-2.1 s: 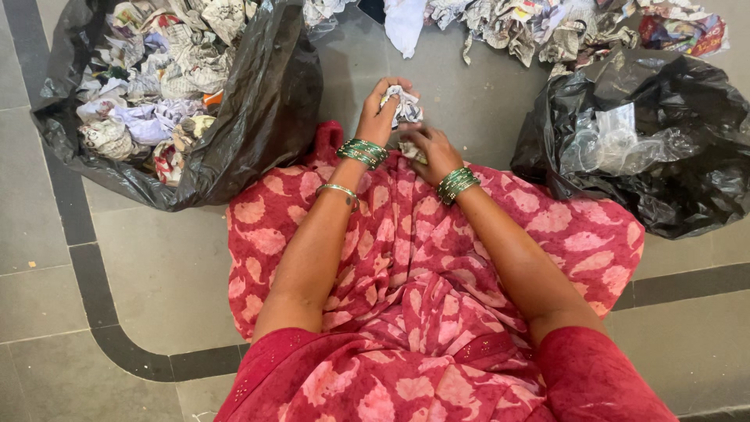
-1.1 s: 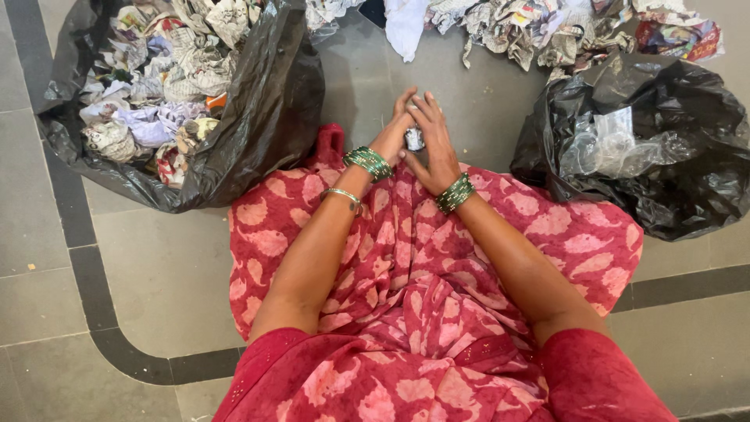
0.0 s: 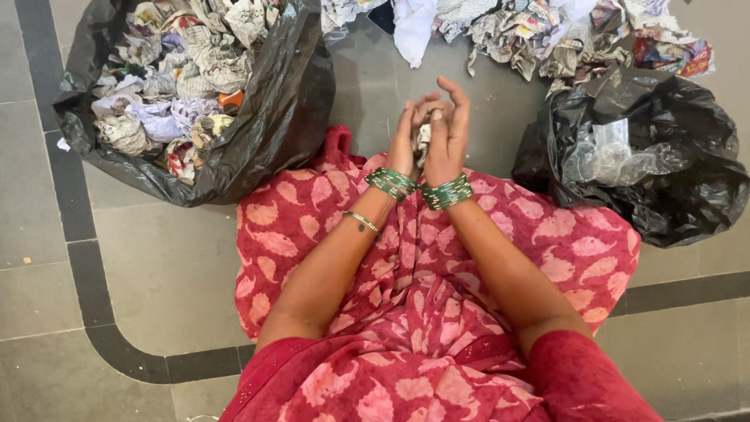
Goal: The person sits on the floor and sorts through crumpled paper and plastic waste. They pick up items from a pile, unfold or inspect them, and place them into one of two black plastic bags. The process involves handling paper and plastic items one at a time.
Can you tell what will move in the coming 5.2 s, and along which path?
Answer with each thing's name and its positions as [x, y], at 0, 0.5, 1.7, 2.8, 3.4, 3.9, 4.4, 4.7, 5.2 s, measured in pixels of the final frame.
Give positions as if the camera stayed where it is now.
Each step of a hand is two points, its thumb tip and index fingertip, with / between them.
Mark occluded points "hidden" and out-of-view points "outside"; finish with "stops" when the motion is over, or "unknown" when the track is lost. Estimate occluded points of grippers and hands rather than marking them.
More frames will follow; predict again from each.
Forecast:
clear plastic piece: hidden hidden hidden [383, 85] [421, 99] [423, 111] [427, 120] stops
left hand: [407, 104]/[433, 93] [346, 97]/[367, 117] [377, 85]/[366, 66] [371, 85]/[345, 69] [412, 94]/[408, 85] [409, 110]/[415, 92] [416, 118]/[428, 103] [427, 117]/[428, 108] [419, 109]/[429, 104]
right hand: [437, 112]/[439, 86] [360, 114]/[358, 76] [379, 103]/[370, 73] [406, 111]/[399, 104] [439, 141]/[432, 129] [428, 133]/[453, 91] [437, 124]/[440, 120] [428, 133]/[435, 124] [433, 129]/[431, 114]

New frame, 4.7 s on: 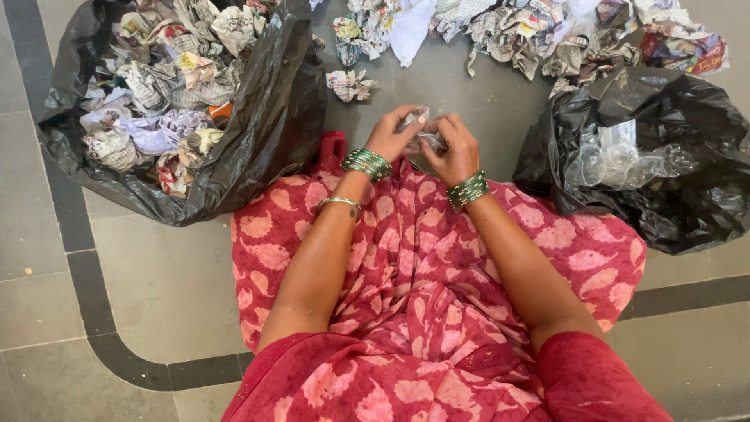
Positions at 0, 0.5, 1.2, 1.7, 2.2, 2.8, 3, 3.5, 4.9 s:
clear plastic piece: [422, 129] [421, 127] [425, 131] [427, 124] [560, 109] [597, 153] [595, 147] [588, 140] hidden
small white printed paper scrap: [348, 84] [348, 84] [348, 84] [348, 84] [348, 84] [348, 84] [348, 84] [348, 84] [434, 123]
left hand: [423, 122]/[424, 113] [415, 115]/[424, 108] [430, 139]/[428, 121] [425, 126]/[429, 110] [459, 149]/[470, 122] [534, 207]/[566, 194] [515, 207]/[555, 188] [383, 131]/[384, 106] [425, 132]/[424, 106]
right hand: [424, 139]/[430, 130] [428, 134]/[426, 119] [436, 123]/[427, 125] [431, 130]/[427, 108] [554, 113]/[550, 91] [615, 176]/[608, 130] [616, 169]/[606, 132] [600, 141]/[584, 120] [428, 140]/[446, 96]

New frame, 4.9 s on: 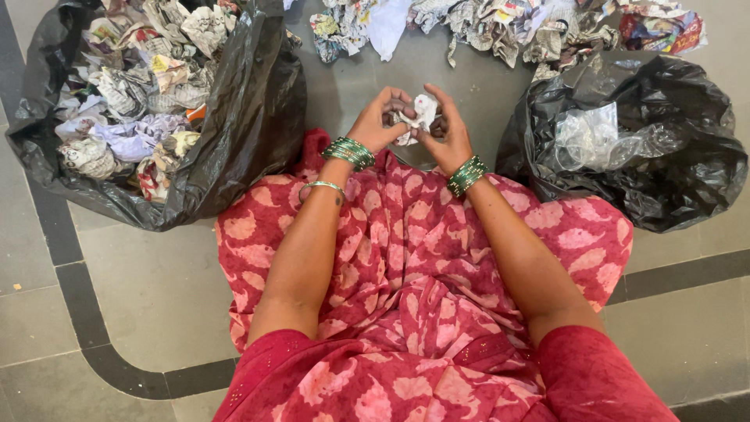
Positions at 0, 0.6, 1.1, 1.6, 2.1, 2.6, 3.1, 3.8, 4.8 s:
small white printed paper scrap: [418, 116] [405, 119] [421, 123] [426, 118] [426, 121] [424, 122] [419, 120] [412, 125] [364, 71]
left hand: [410, 126]/[408, 99] [387, 96]/[384, 91] [415, 115]/[406, 91] [404, 108]/[404, 103] [402, 105]/[408, 106] [421, 130]/[413, 121] [417, 117]/[411, 107] [409, 126]/[415, 120] [295, 78]/[270, 47]
right hand: [414, 134]/[430, 88] [424, 119]/[426, 120] [428, 117]/[431, 110] [443, 105]/[441, 98] [447, 116]/[434, 111] [430, 126]/[440, 117] [417, 133]/[419, 116] [419, 133]/[424, 106] [369, 74]/[379, 56]

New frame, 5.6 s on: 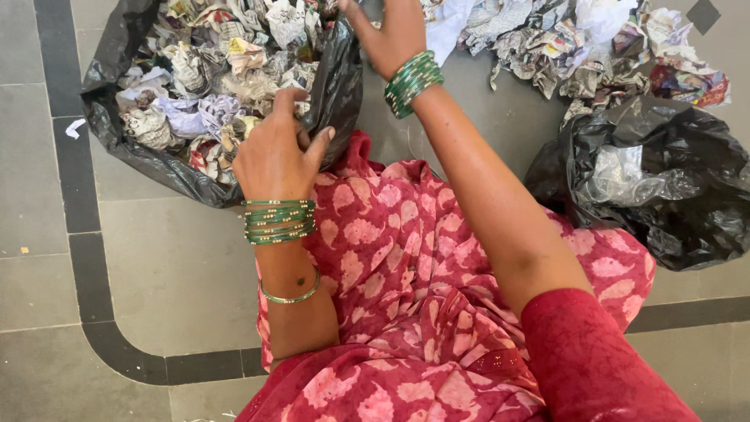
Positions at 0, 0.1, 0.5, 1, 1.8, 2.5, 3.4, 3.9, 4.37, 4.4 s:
large black bag of paper waste: [220, 96] [222, 97] [230, 94] [244, 93] [243, 86] stops
large crumpled newspaper sheet: [525, 54] [525, 54] [525, 54] [525, 54] [525, 54] [516, 33] [481, 72] [469, 121] stops
plain white crumpled paper: [448, 26] [448, 26] [448, 26] [448, 26] [448, 26] [448, 26] [470, 34] [513, 51] stops
left hand: [329, 133]/[300, 102] [328, 135]/[295, 101] [355, 161]/[336, 154] [326, 88]/[317, 31] [297, 86]/[287, 46] [458, 148]/[462, 115] [458, 136]/[444, 97] [454, 122]/[442, 111] [429, 101]/[419, 104] [428, 101]/[418, 104]
right hand: [339, 7]/outside [350, 9]/outside [361, 23]/[356, 20] [375, 18]/[354, 9] [399, 24]/[385, 1] [495, 60]/[502, 24] [491, 87]/[501, 65] [489, 136]/[490, 149] [524, 110]/[517, 117] [524, 107]/[518, 119]

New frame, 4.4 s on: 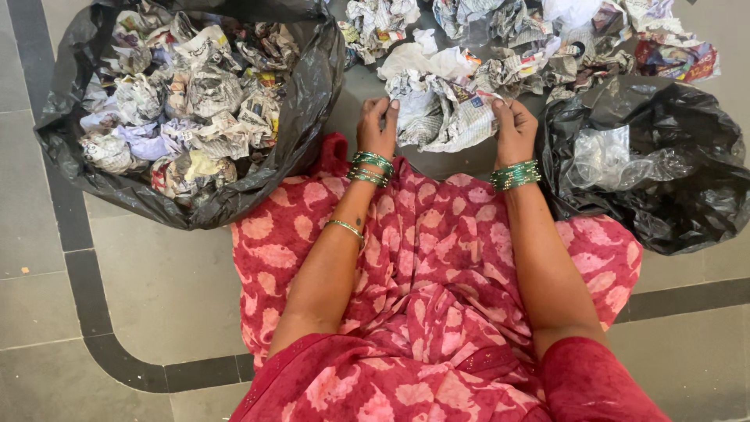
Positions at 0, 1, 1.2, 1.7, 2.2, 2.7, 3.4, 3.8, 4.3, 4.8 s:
large crumpled newspaper sheet: [443, 114] [429, 120] [431, 121] [436, 105] [468, 94] [485, 86] [413, 101] [428, 121] [446, 101] [427, 110]
left hand: [398, 102]/[390, 105] [433, 128]/[412, 103] [420, 116]/[413, 98] [381, 98]/[386, 81] [343, 107]/[345, 115] [437, 138]/[421, 85] [406, 127]/[411, 128] [397, 124]/[401, 112] [375, 108]/[381, 101] [377, 97]/[384, 86]
right hand: [498, 100]/[493, 112] [441, 134]/[451, 130] [453, 117]/[462, 124] [492, 106]/[501, 112] [564, 96]/[575, 93] [538, 92]/[551, 83] [446, 131]/[458, 97] [454, 120]/[456, 102] [538, 83]/[536, 65] [455, 117]/[450, 117]

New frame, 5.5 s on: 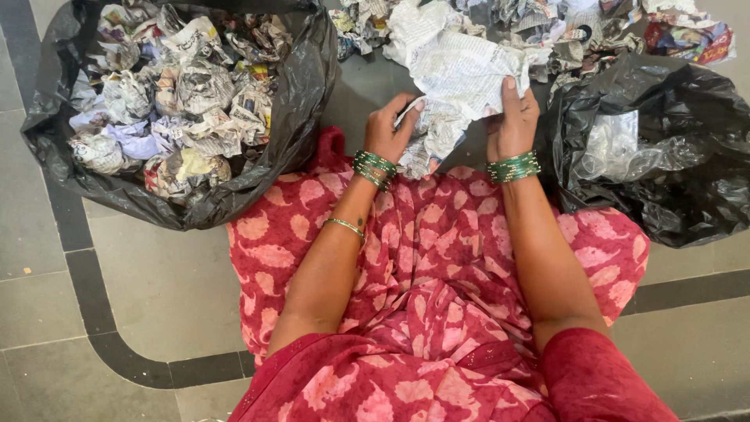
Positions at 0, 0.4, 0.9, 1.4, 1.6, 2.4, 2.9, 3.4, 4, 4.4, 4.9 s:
large crumpled newspaper sheet: [457, 88] [438, 95] [448, 115] [451, 132] [452, 136] [447, 107] [462, 97] [438, 84] [438, 86] [449, 104] [456, 125]
left hand: [416, 106]/[413, 100] [416, 104]/[411, 95] [409, 100]/[406, 95] [436, 126]/[433, 111] [452, 147]/[433, 99] [381, 98]/[373, 78] [383, 101]/[381, 85] [365, 88]/[356, 71] [354, 84]/[353, 80] [368, 99]/[348, 67] [410, 112]/[411, 85]
right hand: [509, 81]/[500, 72] [449, 122]/[453, 128] [496, 94]/[493, 87] [453, 148]/[468, 94] [475, 114]/[484, 104] [472, 134]/[516, 47] [527, 76]/[570, 39] [490, 107]/[524, 49] [473, 120]/[503, 62] [511, 85]/[537, 48] [490, 100]/[501, 53]

